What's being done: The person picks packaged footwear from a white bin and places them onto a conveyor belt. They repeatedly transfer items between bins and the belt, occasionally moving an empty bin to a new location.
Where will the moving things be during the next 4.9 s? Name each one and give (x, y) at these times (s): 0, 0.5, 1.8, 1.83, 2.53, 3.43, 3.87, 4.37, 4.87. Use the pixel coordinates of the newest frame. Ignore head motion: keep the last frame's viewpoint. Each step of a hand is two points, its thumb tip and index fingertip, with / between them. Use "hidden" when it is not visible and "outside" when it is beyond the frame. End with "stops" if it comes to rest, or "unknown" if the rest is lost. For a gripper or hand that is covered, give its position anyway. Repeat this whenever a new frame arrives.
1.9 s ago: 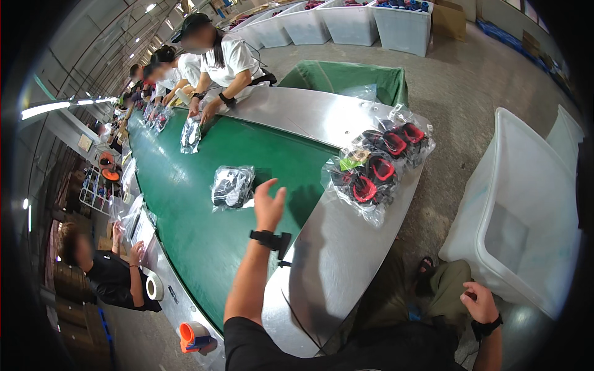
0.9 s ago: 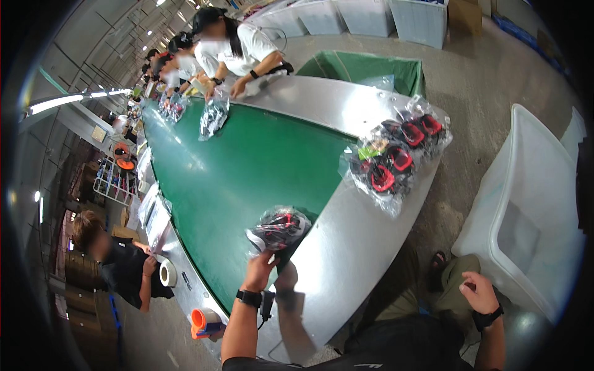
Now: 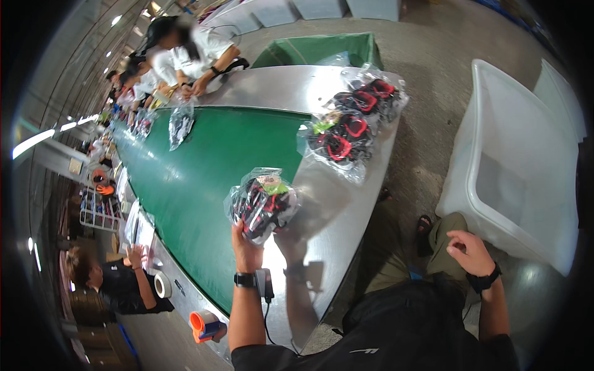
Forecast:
bagged pair of black and red shoes: (264, 205) (402, 238) (481, 265) (491, 270) hidden hidden hidden hidden hidden
left hand: (238, 223)/(245, 209) (360, 256)/(350, 221) (445, 238)/(447, 233) (448, 244)/(450, 236) (429, 235)/(431, 228) (337, 235)/(343, 228) (331, 224)/(337, 220) stops
right hand: (451, 250)/(451, 237) (423, 249)/(422, 222) (482, 261)/(475, 252) (491, 271)/(485, 262) (485, 363)/(481, 362) (484, 235)/(481, 236) (480, 254)/(478, 257) (477, 263)/(475, 265) (474, 265)/(473, 268)

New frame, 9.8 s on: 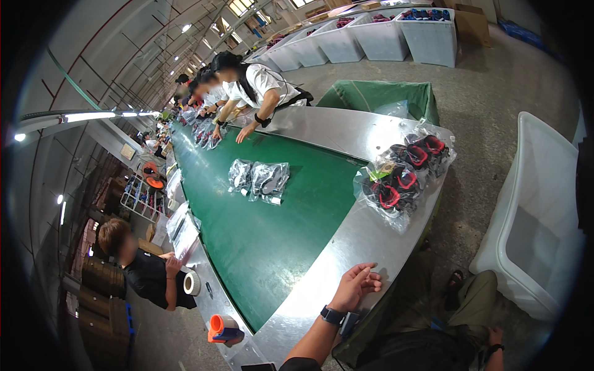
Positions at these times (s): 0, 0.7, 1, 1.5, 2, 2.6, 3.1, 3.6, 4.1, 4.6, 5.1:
bagged pair of black and red shoes: (270, 182) (270, 182) (267, 174) (271, 177) (291, 204) (322, 204) (511, 279) (515, 290) (512, 293) (531, 304) hidden
left hand: (367, 269)/(375, 265) (301, 200)/(304, 199) (282, 188)/(272, 186) (297, 207)/(279, 192) (275, 216)/(287, 217) (298, 209)/(306, 206) (398, 270)/(398, 228) (434, 314)/(428, 254) (441, 306)/(428, 256) (438, 301)/(428, 258) (466, 298)/(475, 278)
right hand: (489, 329)/(492, 332) (496, 334)/(495, 335) (495, 332)/(495, 331) (490, 328)/(492, 328) (493, 325)/(494, 326) (503, 324)/(502, 324) (485, 287)/(481, 271) (458, 305)/(470, 279) (482, 297)/(483, 275) (476, 293)/(474, 279) unknown

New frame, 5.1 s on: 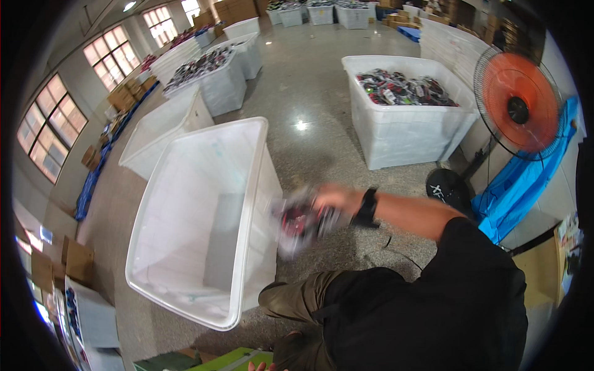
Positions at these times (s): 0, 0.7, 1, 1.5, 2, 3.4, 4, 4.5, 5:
bagged pair of black and red shoes: hidden hidden hidden hidden hidden outside outside outside (278, 366)
left hand: outside/(251, 363) outside outside unknown
right hand: (318, 207)/(312, 205) (366, 170)/(367, 177) (316, 201)/(319, 205) (285, 235)/(286, 226) (293, 240)/(295, 231) (263, 292)/(259, 291) (268, 363)/(248, 359) (273, 361)/(255, 352) (262, 344)/(252, 347)

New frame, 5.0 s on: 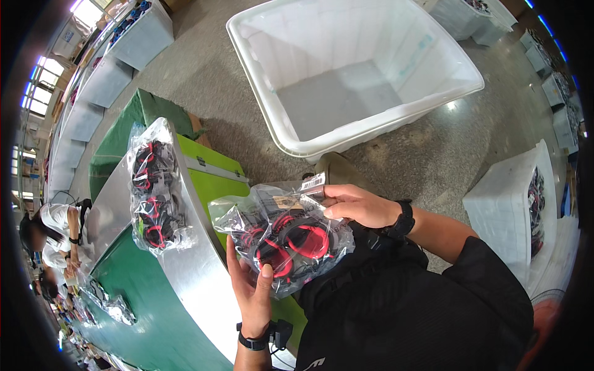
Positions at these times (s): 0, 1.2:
left hand: (268, 265)/(230, 237) (241, 244)/(230, 214)
right hand: (325, 214)/(303, 201) (498, 195)/(492, 200)

